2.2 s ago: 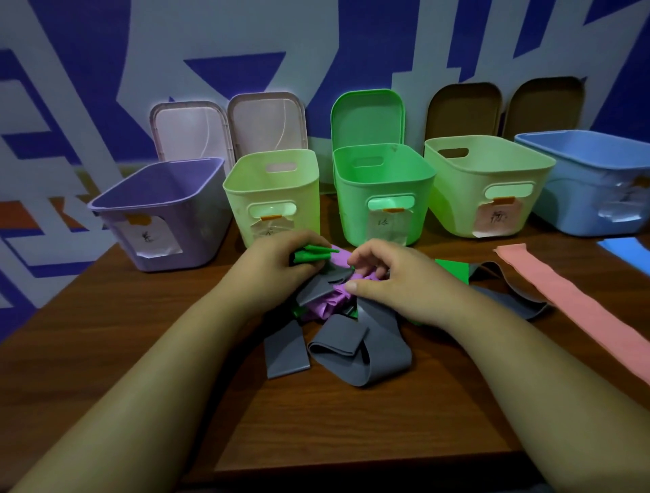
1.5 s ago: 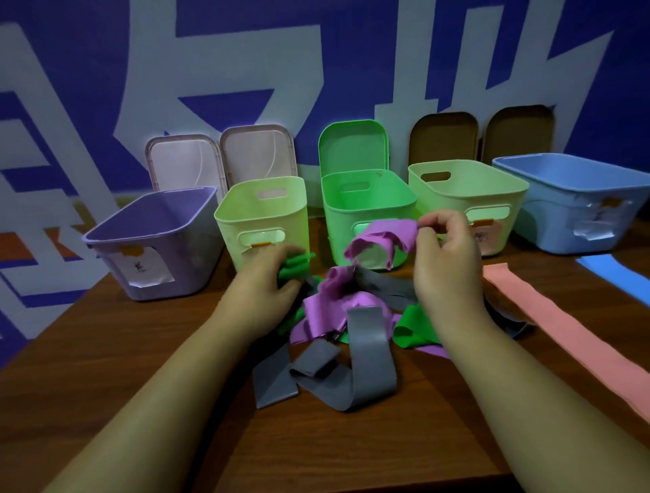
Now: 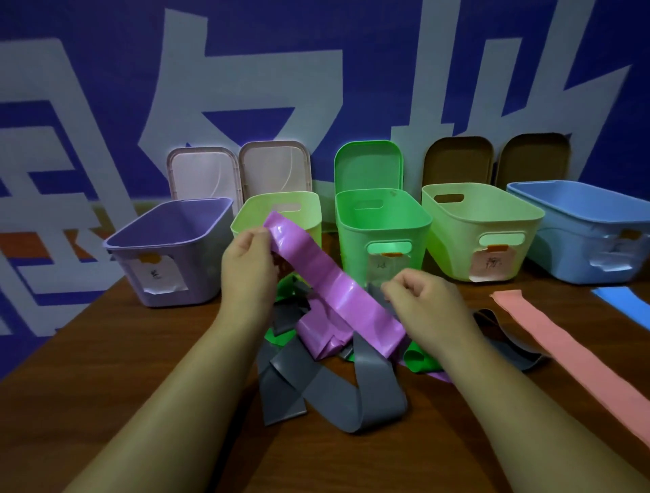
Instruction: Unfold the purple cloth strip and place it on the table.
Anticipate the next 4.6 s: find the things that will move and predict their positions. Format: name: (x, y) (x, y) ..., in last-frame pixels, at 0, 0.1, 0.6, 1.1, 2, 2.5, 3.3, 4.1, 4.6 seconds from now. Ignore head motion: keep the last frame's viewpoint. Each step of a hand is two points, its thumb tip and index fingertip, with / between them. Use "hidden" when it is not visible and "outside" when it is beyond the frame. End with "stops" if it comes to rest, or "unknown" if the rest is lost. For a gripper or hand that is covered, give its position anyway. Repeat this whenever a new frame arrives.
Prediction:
purple cloth strip: (333, 285) (322, 273) (362, 274) (365, 268) (375, 280) (366, 281) (367, 288) (359, 281) (362, 270)
left hand: (268, 239)/(279, 246) (286, 239)/(299, 249) (349, 263)/(335, 257) (362, 269)/(363, 257) (369, 279)/(370, 266) (359, 268)/(360, 261) (354, 270)/(365, 256) (356, 271)/(342, 270) (352, 264)/(354, 250)
right hand: (387, 286)/(399, 307) (382, 282)/(394, 303) (374, 275)/(374, 276) (376, 275)/(365, 261) (383, 270)/(374, 274) (376, 272)/(374, 283) (392, 270)/(383, 257) (375, 278)/(373, 258) (385, 283)/(396, 283)

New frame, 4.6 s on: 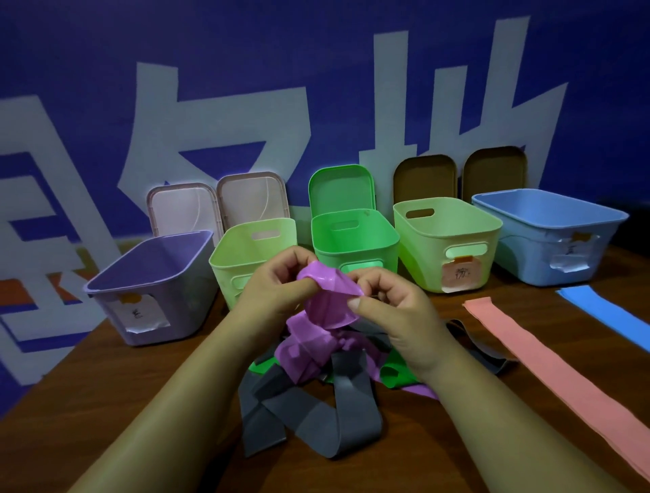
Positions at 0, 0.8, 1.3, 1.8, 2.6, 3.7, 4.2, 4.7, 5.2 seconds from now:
purple cloth strip: (329, 295) (342, 274) (306, 328) (359, 332) (321, 241) (288, 240) (224, 274) (99, 394) (88, 437)
left hand: (320, 289)/(321, 276) (318, 256)/(313, 264) (303, 290)/(272, 296) (339, 279)/(333, 279) (304, 145)/(309, 143) (287, 169)/(284, 172) (229, 324)/(241, 325) (64, 474)/(60, 456) outside
right hand: (350, 305)/(361, 305) (374, 281)/(381, 289) (341, 317)/(344, 323) (353, 290)/(350, 290) (351, 295)/(355, 290) (289, 142)/(284, 149) (242, 162)/(240, 160) (155, 280)/(157, 281) (143, 336)/(156, 336)

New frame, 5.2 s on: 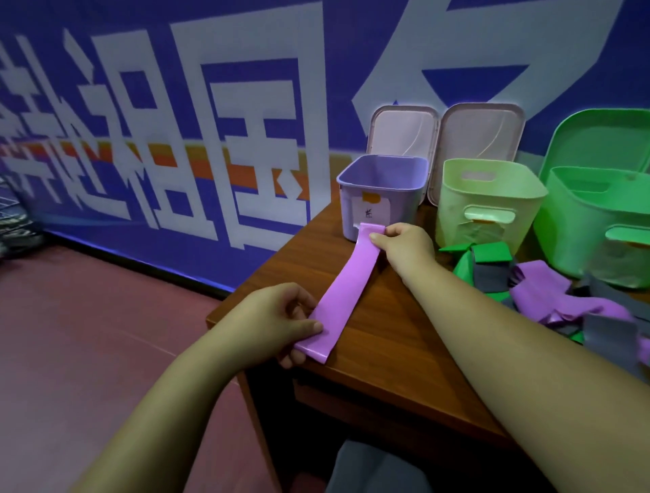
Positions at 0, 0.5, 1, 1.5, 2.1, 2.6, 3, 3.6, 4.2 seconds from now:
purple cloth strip: (345, 292) (342, 303) (372, 305) stops
purple cloth strip: (538, 288) (538, 288) (538, 288) (557, 292) (568, 287) (575, 278) (577, 271) (587, 268) (593, 263)
left hand: (320, 324)/(315, 309) (323, 329)/(317, 312) (426, 275)/(419, 281) (565, 312)/(547, 284) (569, 280)/(565, 285) (579, 261)/(577, 267) (570, 256)/(571, 254) (559, 239)/(583, 238) (541, 243)/(559, 226)
right hand: (369, 234)/(377, 238) (368, 241)/(380, 241) (451, 221)/(448, 223) (582, 283)/(581, 284) (599, 277)/(586, 283) (582, 277)/(579, 261) (594, 269)/(601, 265) (622, 273)/(623, 280) (643, 267)/(647, 270)

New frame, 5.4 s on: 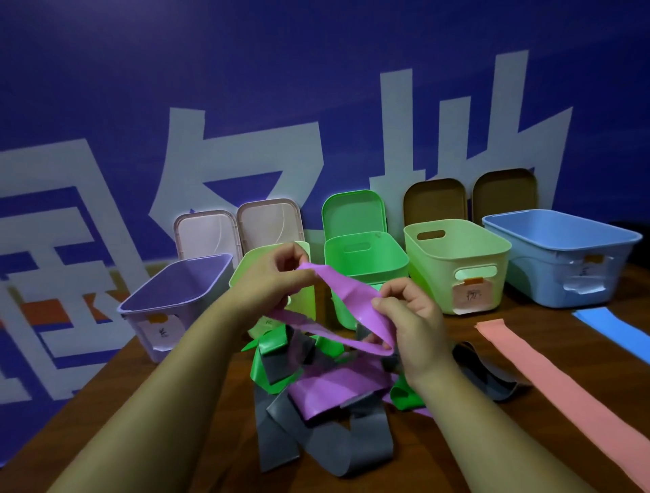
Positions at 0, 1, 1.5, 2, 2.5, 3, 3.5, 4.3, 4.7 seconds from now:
purple cloth strip: (350, 300) (354, 336) (331, 319) (295, 257) (306, 274) (309, 265) (323, 264) (312, 300) (196, 360)
left hand: (320, 276)/(304, 275) (334, 307)/(335, 304) (311, 258)/(318, 258) (270, 160)/(286, 157) (276, 160)/(291, 158) (285, 193)/(285, 191) (321, 302)/(329, 308) (284, 385)/(286, 379) (145, 450)/(146, 449)
right hand: (375, 305)/(378, 306) (350, 314)/(343, 305) (346, 314)/(347, 307) (338, 268)/(337, 265) (313, 179)/(307, 185) (307, 177)/(296, 182) (323, 173)/(314, 178) (342, 214)/(337, 209) (244, 270)/(242, 266)

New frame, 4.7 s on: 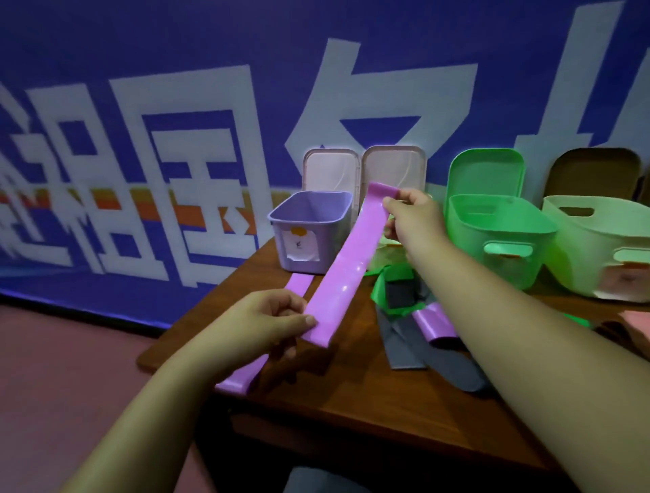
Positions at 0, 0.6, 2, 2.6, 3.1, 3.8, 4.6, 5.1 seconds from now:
purple cloth strip: (348, 266) (272, 320) stops
purple cloth strip: (435, 322) (435, 322) (435, 322) (435, 322) (487, 304) (496, 309) (502, 311) (514, 291)
left hand: (314, 320)/(311, 321) (236, 366)/(232, 355) (274, 308)/(271, 315) (491, 339)/(471, 307) (483, 316)/(477, 282) (484, 320)/(481, 289) (485, 317)/(489, 302) (479, 286)/(479, 284)
right hand: (387, 203)/(386, 199) (303, 261)/(306, 260) (332, 271)/(320, 269) (499, 298)/(491, 302) (499, 296)/(492, 303) (501, 303)/(501, 304) (507, 300)/(502, 300) (514, 275)/(504, 292)

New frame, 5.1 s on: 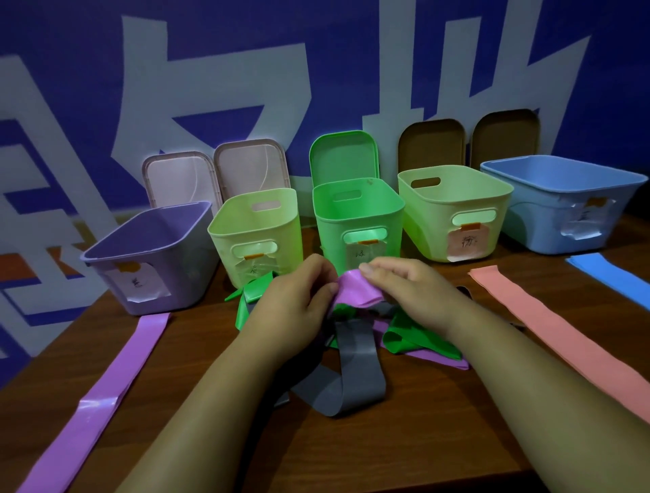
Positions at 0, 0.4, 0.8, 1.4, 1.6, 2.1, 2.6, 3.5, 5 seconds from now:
purple cloth strip: (355, 290) (351, 268) (364, 247) (372, 284) (357, 289) (379, 297) (366, 277) (369, 202) (361, 177)
left hand: (334, 286)/(333, 284) (335, 236)/(334, 236) (346, 213)/(348, 211) (347, 212)/(306, 226) (344, 217)/(292, 224) (368, 233)/(355, 237) (352, 203)/(351, 206) (332, 61)/(346, 62) (323, 28)/(331, 31)
right hand: (361, 268)/(357, 286) (382, 272)/(364, 267) (389, 256)/(386, 256) (375, 272)/(366, 290) (366, 274)/(362, 293) (373, 266)/(361, 249) (378, 256)/(366, 248) (369, 259)/(362, 250) (371, 266)/(368, 246)

